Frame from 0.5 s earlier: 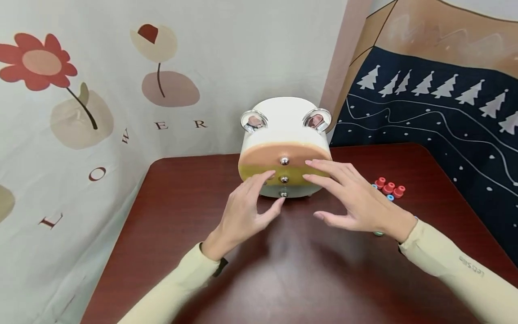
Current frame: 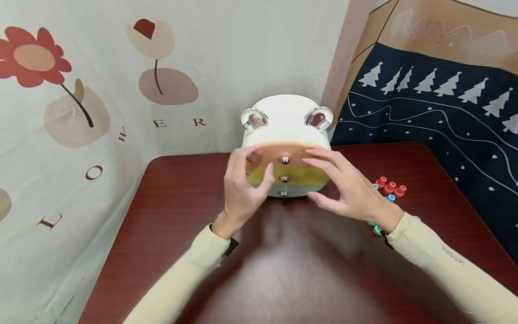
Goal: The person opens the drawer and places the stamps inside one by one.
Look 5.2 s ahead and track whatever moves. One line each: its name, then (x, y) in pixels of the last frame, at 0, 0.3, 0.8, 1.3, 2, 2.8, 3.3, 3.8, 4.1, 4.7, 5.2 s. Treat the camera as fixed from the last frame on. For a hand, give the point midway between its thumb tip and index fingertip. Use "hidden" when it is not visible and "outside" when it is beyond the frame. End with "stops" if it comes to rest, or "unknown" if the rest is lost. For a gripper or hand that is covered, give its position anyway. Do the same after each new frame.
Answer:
peach drawer with silver knob: (286, 155) (286, 155) (286, 155) (287, 156) (287, 164) (287, 176) stops
left hand: (258, 157) (249, 136) (245, 123) (247, 121) (247, 129) (245, 144) (245, 150) (254, 154) stops
right hand: (300, 178) (290, 172) (279, 166) (277, 162) (278, 179) (280, 202) (280, 205) (290, 211) (309, 217) (340, 208) (354, 207)

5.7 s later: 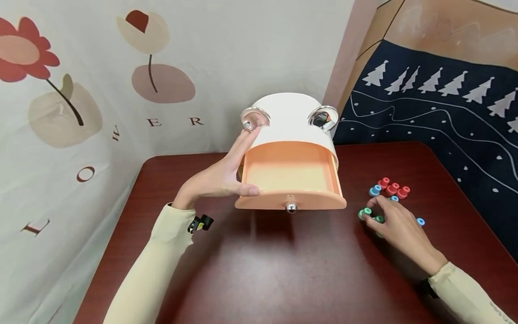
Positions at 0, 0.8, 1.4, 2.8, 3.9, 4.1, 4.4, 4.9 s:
green stamp: (365, 213) (368, 215) (366, 209) (307, 168) (266, 175) stops
right hand: (359, 214) (363, 216) (364, 208) (305, 169) (260, 175) (260, 176) (265, 169) (306, 159)

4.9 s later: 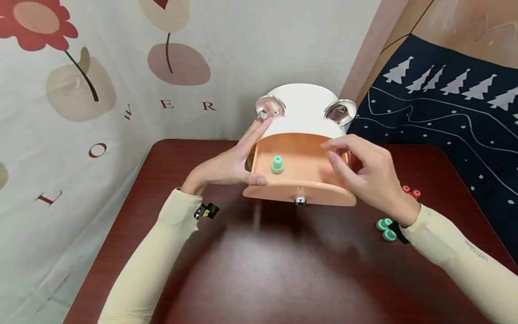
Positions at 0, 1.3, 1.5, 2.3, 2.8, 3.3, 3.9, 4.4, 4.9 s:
green stamp: (384, 224) (384, 224) (384, 224) (384, 224) (384, 228) (386, 219) (380, 195) (368, 175) (350, 162)
right hand: (321, 153) (375, 208) (375, 214) (380, 225) (379, 228) (384, 221) (384, 198) (373, 175) (351, 164)

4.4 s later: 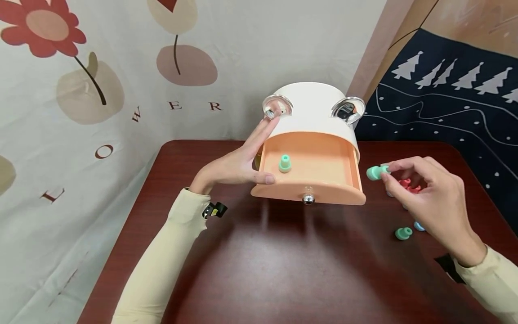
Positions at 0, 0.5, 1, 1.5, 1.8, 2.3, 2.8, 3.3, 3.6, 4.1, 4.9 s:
green stamp: (376, 172) (358, 160) (321, 162) (308, 163) stops
right hand: (381, 173) (359, 162) (320, 164) (304, 164) (301, 165) (317, 156) (344, 160) (361, 171) (374, 184) (383, 203) (396, 228)

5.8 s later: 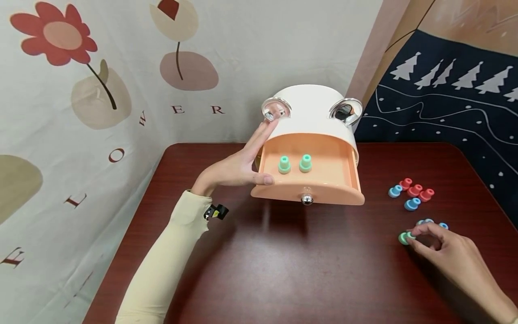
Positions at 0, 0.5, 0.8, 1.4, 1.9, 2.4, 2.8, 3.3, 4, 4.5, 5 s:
green stamp: (406, 238) (406, 237) (409, 232) (394, 213) (391, 190) (381, 172) (368, 163) (344, 157) (332, 162) stops
right hand: (406, 239) (407, 239) (408, 233) (394, 213) (392, 190) (382, 172) (369, 161) (341, 156) (328, 160) (345, 154) (354, 178)

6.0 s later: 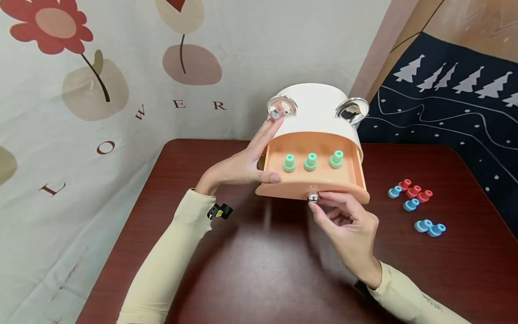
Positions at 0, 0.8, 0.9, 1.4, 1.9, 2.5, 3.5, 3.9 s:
peach drawer with silver knob: (313, 168) (312, 155) (312, 153) (314, 146) stops
yellow drawer with silver knob: hidden (302, 172) (302, 172) (302, 172) (302, 172) (310, 167) (308, 177) (311, 185)
left hand: (275, 144) (278, 142) (278, 140) (275, 131) (283, 126) stops
right hand: (310, 202) (306, 169) (306, 166) (306, 155) (306, 167) (300, 172) (301, 184) (304, 204)

